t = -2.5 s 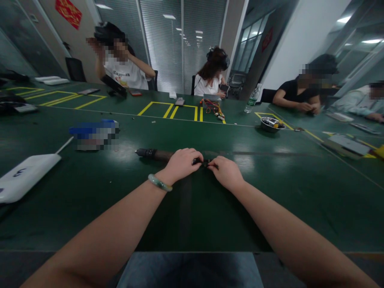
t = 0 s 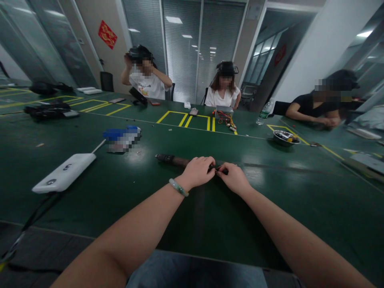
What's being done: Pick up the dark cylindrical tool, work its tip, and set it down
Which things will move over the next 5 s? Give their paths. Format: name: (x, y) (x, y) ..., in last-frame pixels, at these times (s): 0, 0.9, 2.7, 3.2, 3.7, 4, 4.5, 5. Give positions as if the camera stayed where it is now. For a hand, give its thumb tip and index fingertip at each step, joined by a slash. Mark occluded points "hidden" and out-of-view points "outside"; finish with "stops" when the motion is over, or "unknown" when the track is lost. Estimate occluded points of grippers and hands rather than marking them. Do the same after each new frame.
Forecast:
dark cylindrical electric screwdriver with cord: (188, 164) (187, 163) (309, 180) (309, 180) (309, 180) (309, 180) (308, 180) (302, 175)

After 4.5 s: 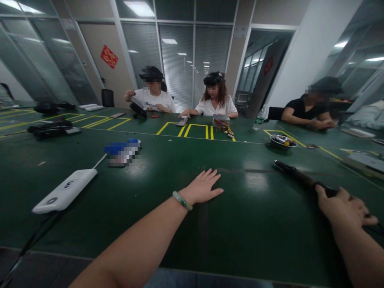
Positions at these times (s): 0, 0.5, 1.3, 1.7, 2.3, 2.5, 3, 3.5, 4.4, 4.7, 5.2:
dark cylindrical electric screwdriver with cord: (309, 182) (302, 178) (204, 173) (202, 172) (197, 174) (197, 175) (197, 175) (196, 175) (192, 173) stops
right hand: (317, 185)/(341, 188) (313, 185)/(322, 182) (220, 181)/(226, 163) (256, 188)/(255, 189) (250, 194)/(247, 196) (251, 185)/(247, 185) (235, 183)/(234, 182) (230, 180)/(229, 180) (225, 179)/(223, 180) stops

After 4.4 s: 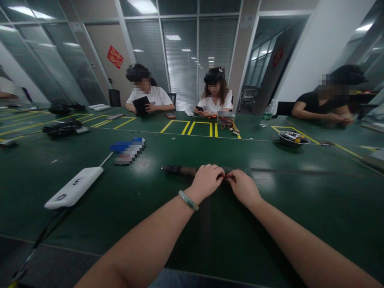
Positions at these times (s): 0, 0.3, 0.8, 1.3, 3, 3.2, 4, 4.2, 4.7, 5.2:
dark cylindrical electric screwdriver with cord: (194, 172) (193, 173) (192, 173) (193, 172) (382, 204) (382, 204) (382, 204) (382, 204) (382, 204) (374, 203)
left hand: (223, 177)/(224, 177) (224, 177)/(225, 176) (224, 177)/(224, 177) (222, 177)/(222, 175) (223, 185)/(227, 173) (220, 188)/(228, 175) (221, 190)/(227, 176) (221, 190)/(227, 176) (225, 185)/(227, 174) (226, 187)/(227, 174)
right hand: (229, 178)/(227, 179) (229, 178)/(227, 179) (229, 178)/(227, 178) (228, 177)/(224, 171) (231, 174)/(228, 160) (201, 185)/(195, 177) (210, 190)/(203, 178) (209, 190)/(202, 178) (296, 166)/(308, 163) outside

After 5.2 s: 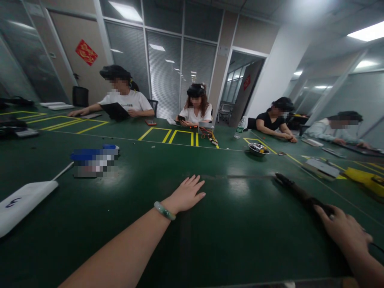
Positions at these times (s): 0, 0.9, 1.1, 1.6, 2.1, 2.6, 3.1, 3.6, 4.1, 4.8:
dark cylindrical electric screwdriver with cord: (305, 198) (204, 170) (181, 177) (186, 179) (180, 181) (184, 181) (183, 182) (182, 183) (181, 183) (176, 184)
left hand: (205, 194)/(205, 181) (204, 190)/(205, 171) (197, 187)/(204, 171) (205, 186)/(204, 173) (196, 185)/(194, 179) (198, 185)/(199, 179) (199, 188)/(200, 185) (199, 190)/(201, 189) (201, 190)/(200, 188) (200, 189)/(199, 186)
right hand: (317, 207)/(328, 205) (214, 177)/(216, 171) (196, 185)/(199, 176) (229, 203)/(231, 202) (220, 183)/(220, 183) (212, 191)/(210, 191) (209, 190)/(208, 190) (207, 191)/(207, 190) (205, 192)/(206, 191) (204, 188)/(202, 186)

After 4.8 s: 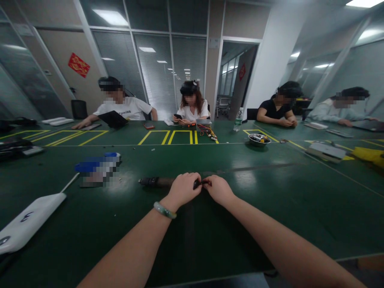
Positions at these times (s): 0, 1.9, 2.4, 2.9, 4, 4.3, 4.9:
dark cylindrical electric screwdriver with cord: (171, 183) (291, 176) (291, 176) (291, 176) (289, 171) (229, 164) (182, 178)
left hand: (201, 186)/(200, 183) (201, 197)/(208, 182) (203, 198)/(207, 183) (203, 198)/(208, 183) (208, 191)/(208, 179) (207, 191)/(207, 173) (203, 186)/(204, 170)
right hand: (206, 184)/(203, 182) (181, 198)/(176, 186) (187, 202)/(181, 188) (190, 203)/(183, 188) (301, 180)/(310, 171) (242, 170)/(247, 165) (213, 187)/(218, 168)

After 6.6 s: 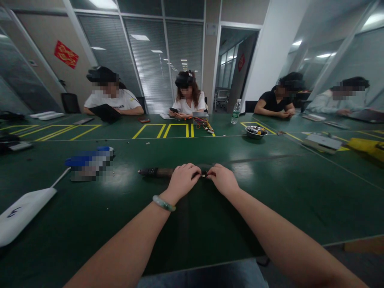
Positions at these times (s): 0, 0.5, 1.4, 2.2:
right hand: (209, 176)/(209, 176) (205, 177)/(206, 177) (202, 173)/(202, 173) (206, 175)/(204, 176)

